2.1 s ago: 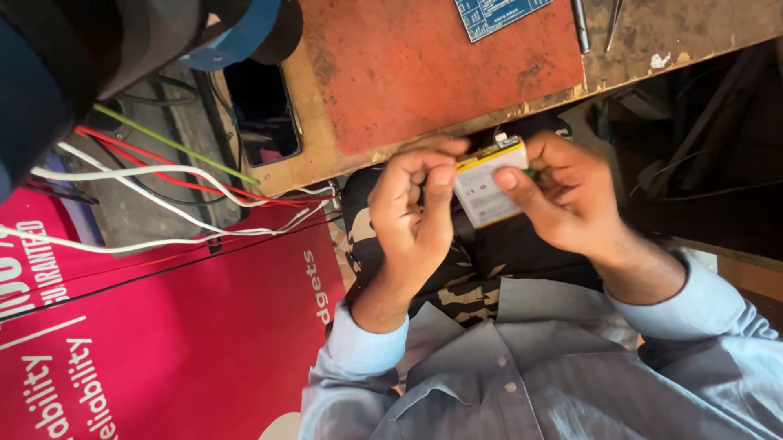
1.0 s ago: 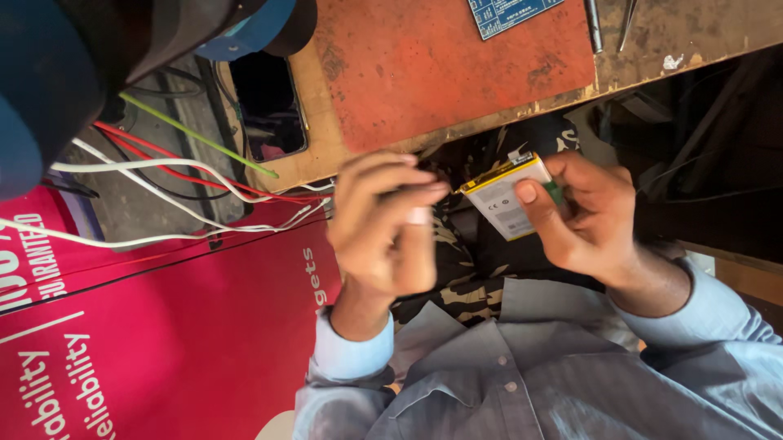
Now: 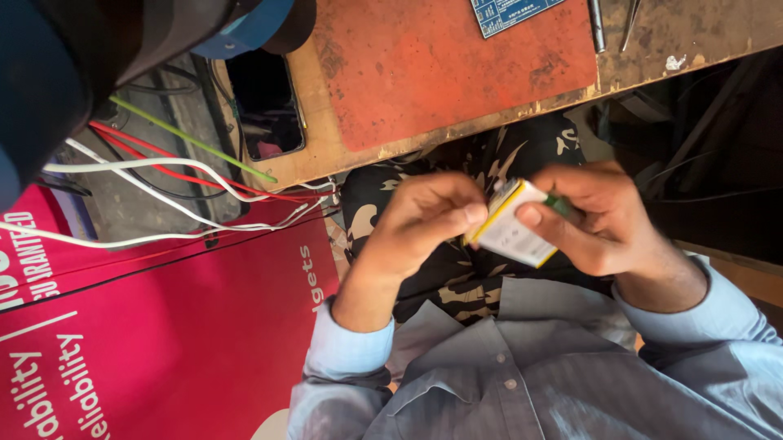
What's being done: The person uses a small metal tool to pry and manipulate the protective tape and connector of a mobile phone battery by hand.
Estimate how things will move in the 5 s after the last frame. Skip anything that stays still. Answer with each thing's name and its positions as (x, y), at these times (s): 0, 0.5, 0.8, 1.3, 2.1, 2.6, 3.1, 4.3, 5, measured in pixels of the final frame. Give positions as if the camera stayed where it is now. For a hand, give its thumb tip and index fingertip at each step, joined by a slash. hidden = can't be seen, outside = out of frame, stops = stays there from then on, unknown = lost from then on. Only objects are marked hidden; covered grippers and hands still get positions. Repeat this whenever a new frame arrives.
white phone battery with yellow tape: (517, 225) (514, 215) (514, 216) (517, 219) (514, 196) (508, 197) (510, 187) (461, 184) (445, 189)
left hand: (478, 210)/(481, 209) (471, 220)/(472, 203) (475, 219)/(465, 204) (477, 221)/(469, 209) (473, 197)/(472, 186) (463, 196)/(460, 203) (456, 193)/(465, 182) (443, 167)/(436, 141) (447, 173)/(427, 131)
right hand: (526, 209)/(522, 209) (520, 208)/(525, 201) (519, 208)/(525, 203) (524, 210)/(530, 212) (526, 188)/(527, 186) (523, 192)/(523, 188) (530, 183)/(527, 178) unknown

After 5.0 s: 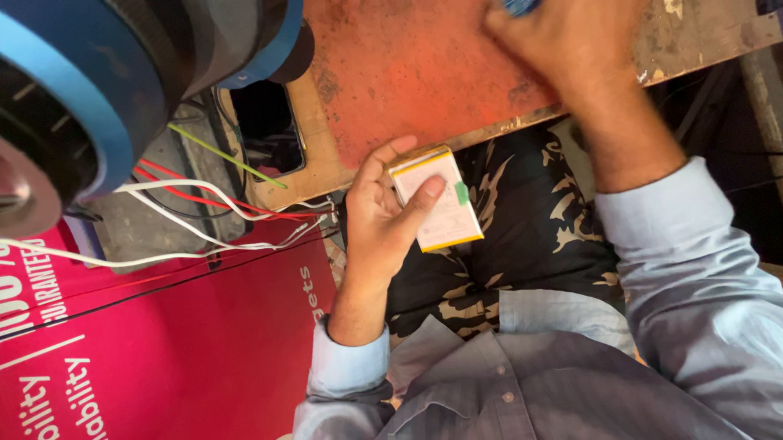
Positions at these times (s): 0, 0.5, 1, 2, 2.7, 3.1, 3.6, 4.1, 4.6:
white phone battery with yellow tape: (437, 200) (449, 232) (459, 246) (461, 252) (462, 250) (471, 232) (480, 228) (476, 232) (470, 238)
metal precision knife: hidden (583, 83) (602, 226) (620, 239) (625, 203) (590, 231) (592, 216) (574, 254) (570, 256)
left hand: (437, 185)/(417, 147) (457, 209)/(444, 189) (471, 231)/(450, 215) (477, 248)/(451, 228) (473, 232)/(459, 212) (501, 238)/(470, 206) (503, 238)/(479, 207) (470, 215)/(457, 207) (464, 217)/(455, 210)

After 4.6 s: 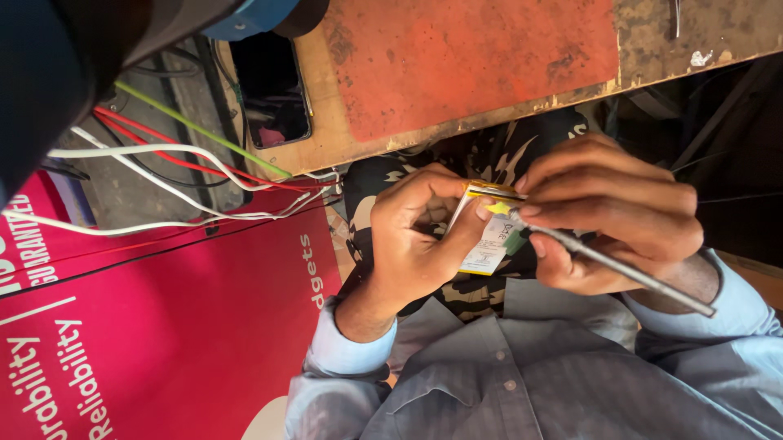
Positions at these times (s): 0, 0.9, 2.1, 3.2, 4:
white phone battery with yellow tape: (489, 229) (489, 230) (495, 236) (469, 231) (472, 233)
metal precision knife: (608, 260) (634, 237) (644, 234) (642, 258) (650, 247)
left hand: (484, 205)/(475, 197) (484, 206)/(480, 191) (490, 215)/(478, 205) (468, 196)/(464, 205) (472, 210)/(462, 211)
right hand: (525, 225)/(533, 202) (543, 209)/(545, 187) (559, 213)/(556, 192) (547, 228)/(555, 214) (571, 221)/(568, 216)

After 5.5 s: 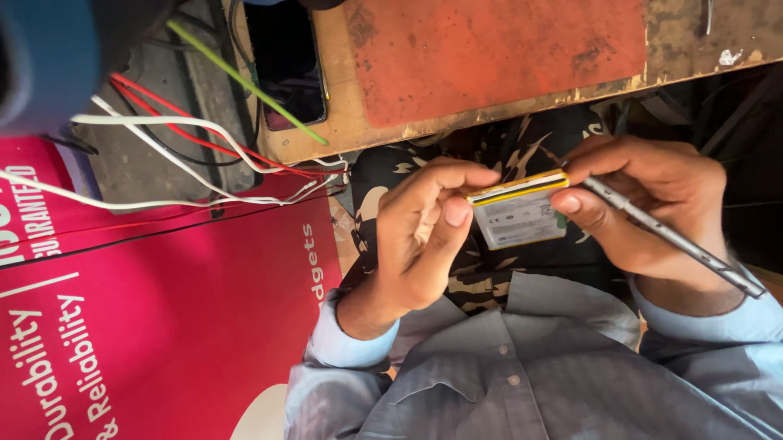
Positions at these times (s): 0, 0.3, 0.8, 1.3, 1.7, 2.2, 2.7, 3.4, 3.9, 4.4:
white phone battery with yellow tape: (520, 210) (525, 208) (523, 210) (525, 190) (529, 172) (528, 177) (538, 231) (495, 201) (512, 215) (519, 222)
metal precision knife: (663, 232) (656, 226) (659, 227) (640, 229) (637, 216) (640, 212) (644, 211) (610, 222) (637, 238) (667, 240)
left hand: (469, 204)/(484, 181) (480, 199)/(486, 195) (479, 197)/(483, 198) (498, 206)/(488, 194) (517, 231)/(513, 229) (526, 247)/(532, 253) (531, 272)/(562, 263) (508, 196)/(493, 173) (516, 212)/(510, 193) (520, 219)/(515, 191)
right hand: (555, 198)/(563, 184) (559, 198)/(568, 181) (557, 200)/(564, 182) (549, 183)/(570, 159) (590, 154)/(585, 161) (592, 178)/(592, 165) (609, 225)/(588, 188) (529, 189)/(547, 158) (548, 188)/(559, 187) (560, 194)/(562, 201)

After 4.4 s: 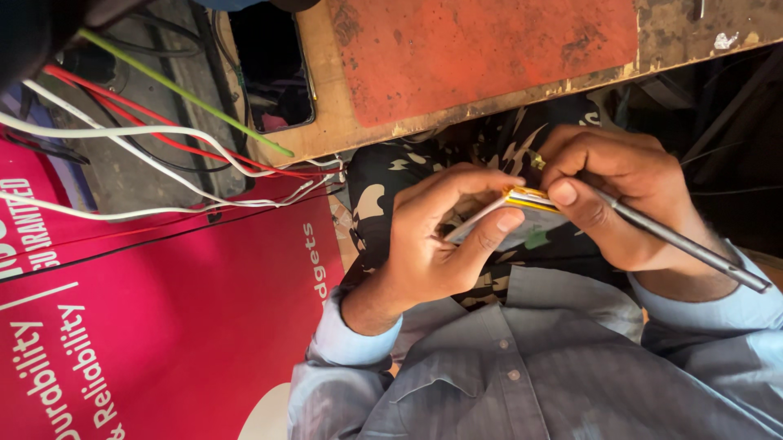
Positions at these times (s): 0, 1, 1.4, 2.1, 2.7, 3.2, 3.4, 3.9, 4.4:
white phone battery with yellow tape: (510, 216) (508, 225) (506, 232) (502, 228) (494, 232) (490, 206) (481, 209) (483, 251) (484, 254)
metal precision knife: (661, 231) (674, 253) (670, 244) (680, 251) (673, 235) (674, 200) (671, 184) (671, 188) (666, 213)
left hand: (510, 214)/(504, 186) (489, 205)/(480, 193) (489, 208)/(483, 197) (485, 221)/(468, 211) (464, 202)/(454, 205) (470, 195)/(456, 192) (468, 182)/(458, 167) (497, 213)/(494, 210) (492, 217)/(485, 219)
right hand: (551, 187)/(554, 194) (598, 210)/(609, 177) (592, 215)/(592, 201) (619, 242)/(609, 233) (622, 202)/(612, 194) (639, 181)/(590, 158) (567, 193)/(564, 158) (575, 212)/(576, 188) (569, 223)/(574, 199)

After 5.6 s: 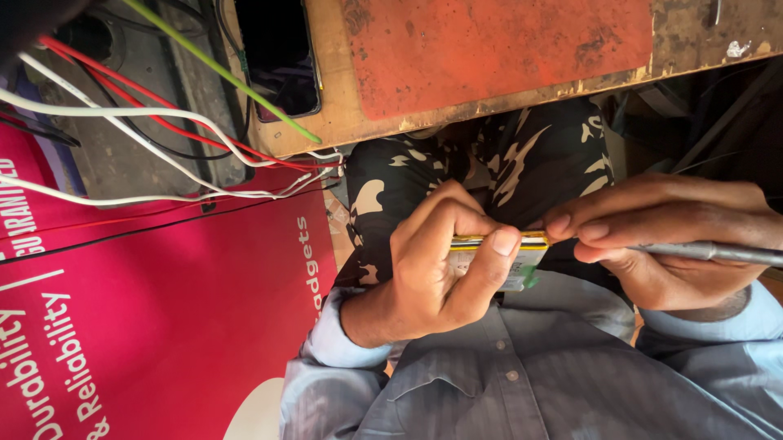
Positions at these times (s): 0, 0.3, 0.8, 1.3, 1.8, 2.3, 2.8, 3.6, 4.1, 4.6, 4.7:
white phone battery with yellow tape: (502, 258) (500, 251) (500, 255) (492, 251) (492, 253) (506, 244) (503, 232) (517, 251) (515, 253) (502, 242) (501, 243)
metal precision knife: (679, 249) (684, 263) (699, 267) (678, 299) (672, 297) (616, 262) (613, 251) (676, 278) (669, 260) (682, 303) (652, 293)
left hand: (510, 232)/(489, 232) (517, 238)/(493, 237) (515, 243)/(504, 236) (499, 236)/(481, 235) (498, 240)/(479, 238) (522, 232)/(499, 230) (518, 217)/(497, 216) (524, 222)/(508, 227) (520, 220)/(508, 226) (511, 222)/(489, 226) (508, 221)/(489, 226)
right hand: (585, 244)/(600, 226) (558, 237)/(568, 223) (602, 276)/(608, 256) (605, 268)/(619, 244) (604, 272)/(581, 249) (529, 210)/(556, 197) (562, 204)/(587, 183) (570, 211)/(568, 225) (598, 210)/(574, 206) (608, 272)/(606, 235) (584, 266)/(610, 225)

